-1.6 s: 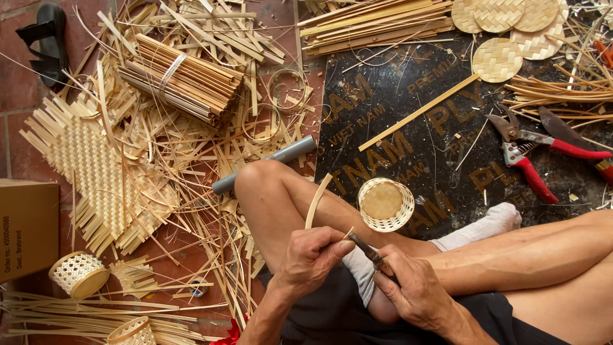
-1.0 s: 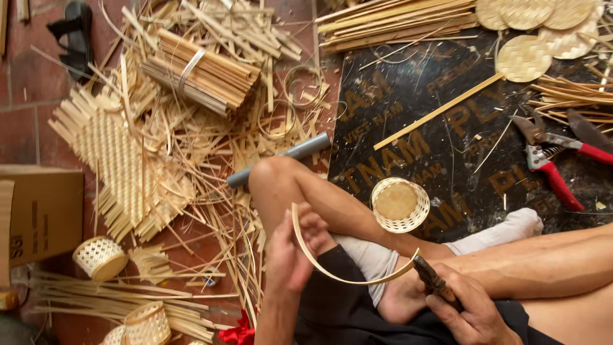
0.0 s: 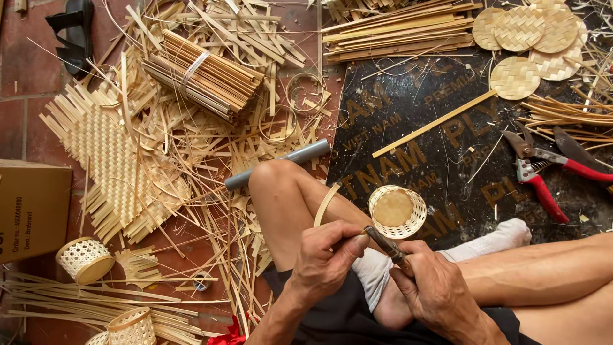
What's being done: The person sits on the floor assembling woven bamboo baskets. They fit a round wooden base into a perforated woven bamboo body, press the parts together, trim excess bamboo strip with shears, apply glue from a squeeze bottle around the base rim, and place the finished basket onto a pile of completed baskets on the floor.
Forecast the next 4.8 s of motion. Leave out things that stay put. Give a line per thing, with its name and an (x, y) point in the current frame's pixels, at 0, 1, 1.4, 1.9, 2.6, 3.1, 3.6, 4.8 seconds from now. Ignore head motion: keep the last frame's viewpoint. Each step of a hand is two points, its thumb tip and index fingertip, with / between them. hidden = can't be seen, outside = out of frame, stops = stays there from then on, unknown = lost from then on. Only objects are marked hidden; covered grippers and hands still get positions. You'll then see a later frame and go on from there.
curved flat bamboo strip: (323, 206) (321, 210) (324, 205) (326, 199) (349, 243) (414, 232) (396, 237) (395, 215)
dark-handled pliers: (393, 251) (383, 264) (377, 266) (458, 177) (470, 173) stops
left hand: (365, 239)/(363, 235) (355, 252)/(352, 249) (356, 251)/(351, 252) (338, 253)/(335, 250) (270, 260)/(276, 253) (363, 281)/(366, 273) (385, 257)/(395, 243) (392, 267)/(393, 247)
right hand: (392, 271)/(404, 261) (382, 286)/(386, 262) (389, 291)/(379, 293) (457, 199)/(467, 192) (417, 206)/(420, 197) (482, 264)/(459, 253) (426, 252)/(415, 235) (433, 278)/(418, 252)

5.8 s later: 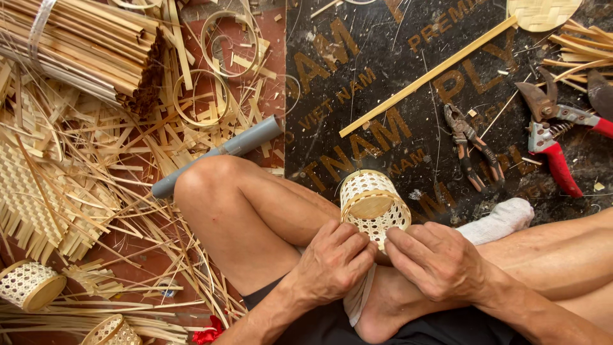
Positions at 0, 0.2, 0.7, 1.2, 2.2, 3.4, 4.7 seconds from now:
small perforated woven bamboo basket: (374, 208) (374, 206) (374, 204) (376, 203) (377, 247) (382, 283) (382, 273)
curved flat bamboo strip: (374, 194) (373, 193) (376, 194) (379, 191) (374, 209) (374, 257) (377, 245)
left hand: (367, 261)/(371, 247) (364, 261)/(368, 247) (366, 262)/(369, 247) (367, 259)/(371, 244) (356, 281)/(374, 274) outside/(390, 324) (362, 332)/(377, 319)
right hand: (406, 267)/(393, 239) (394, 254)/(388, 233) (403, 253)/(398, 244) (400, 243)/(409, 238) (402, 273)/(406, 270) (407, 271)/(408, 248) (410, 261)/(405, 239)

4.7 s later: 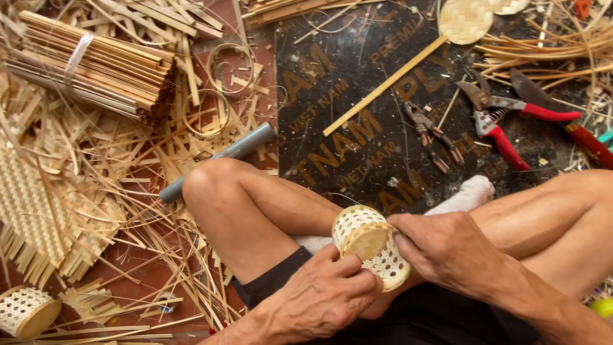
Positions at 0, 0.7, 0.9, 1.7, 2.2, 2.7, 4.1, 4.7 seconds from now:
small perforated woven bamboo basket: (371, 246) (360, 249) (359, 251) (361, 263) (366, 262) (365, 252) (368, 214) (379, 237)
curved flat bamboo strip: (365, 227) (357, 226) (357, 234) (362, 255) (366, 255) (365, 228) hidden hidden
left hand: (360, 310)/(372, 295) (349, 289)/(358, 278) (348, 298)/(353, 282) (352, 315)/(351, 306) (354, 327)/(355, 314) (338, 287)/(345, 273) (356, 219)/(358, 200) (353, 230)/(359, 214)
right hand: (396, 238)/(389, 219) (399, 290)/(383, 267) (395, 296)/(383, 274) (410, 321)/(389, 295) (410, 319)/(386, 295) (399, 312)/(380, 287) (395, 213)/(398, 206) (417, 218)/(406, 200)

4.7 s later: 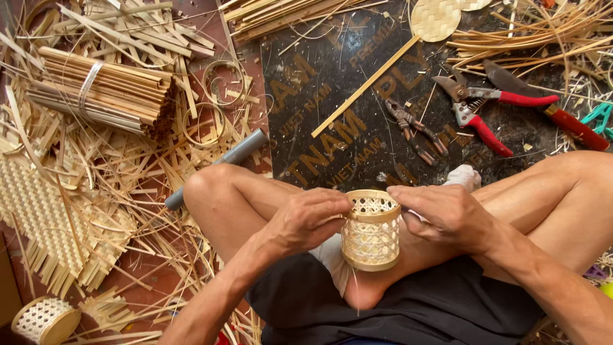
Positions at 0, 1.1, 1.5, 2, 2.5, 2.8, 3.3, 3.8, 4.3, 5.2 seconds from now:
small perforated woven bamboo basket: (371, 230) (387, 231) (395, 246) (424, 252) (423, 250) (427, 292) (420, 331) (418, 339) (423, 339) (360, 185)
left hand: (346, 225)/(350, 208) (373, 222)/(375, 211) (362, 242)/(374, 223) (398, 264)/(417, 244) (402, 257)/(408, 240) (407, 306)/(418, 287) outside (391, 325)/(405, 304) outside/(412, 326) (340, 192)/(335, 177)
right hand: (408, 210)/(394, 192) (414, 210)/(415, 206) (444, 246)/(430, 218) (468, 261)/(447, 227) (463, 256)/(448, 224) (457, 303)/(446, 272) outside (457, 324)/(445, 298) outside (385, 217)/(373, 202)

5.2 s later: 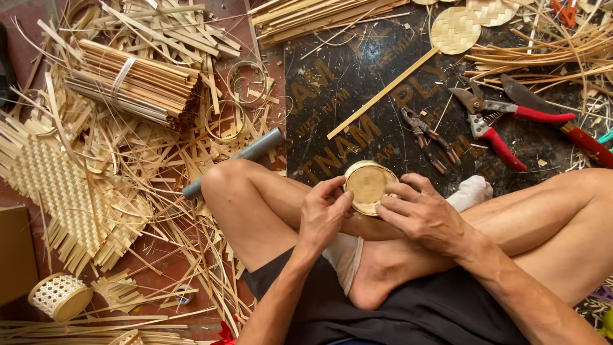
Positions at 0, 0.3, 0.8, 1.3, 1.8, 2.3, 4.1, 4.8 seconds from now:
left hand: (350, 195)/(345, 180) (343, 188)/(341, 172) (360, 196)/(351, 172) (360, 187)/(355, 174) (358, 193)/(358, 178) (357, 203)/(351, 181) unknown
right hand: (392, 222)/(381, 206) (408, 178)/(408, 164) (377, 174)/(390, 176) (412, 198)/(409, 188) (403, 190)/(399, 184) (396, 201)/(395, 186) (590, 106)/(584, 107) outside

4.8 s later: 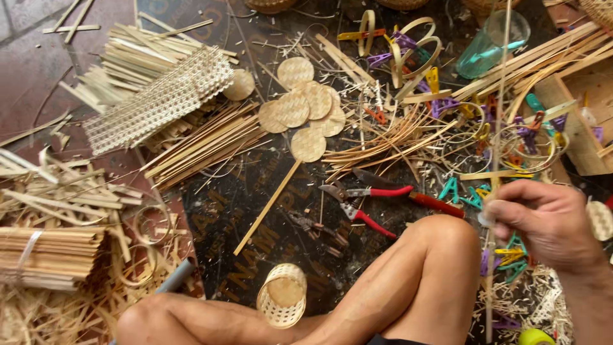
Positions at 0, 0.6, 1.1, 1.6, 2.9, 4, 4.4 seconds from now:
long thin bamboo strip: (496, 163) (327, 239) (319, 266) (310, 228) (360, 253) (343, 253) (403, 289)
grey plastic pipe: (161, 292) (161, 292) (176, 292) (171, 280) (212, 279) (105, 330) hidden
left hand: (210, 328)/(209, 318) outside (198, 250)/(199, 252) (199, 256)/(186, 240) (202, 299)/(224, 255) (121, 290)/(127, 296) (142, 329)/(147, 317)
right hand: (502, 211)/(495, 208) (364, 272)/(359, 272) (388, 284)/(382, 278) (375, 257)/(373, 250) (437, 267)/(428, 259) (425, 278)/(415, 268) (454, 299)/(444, 293)

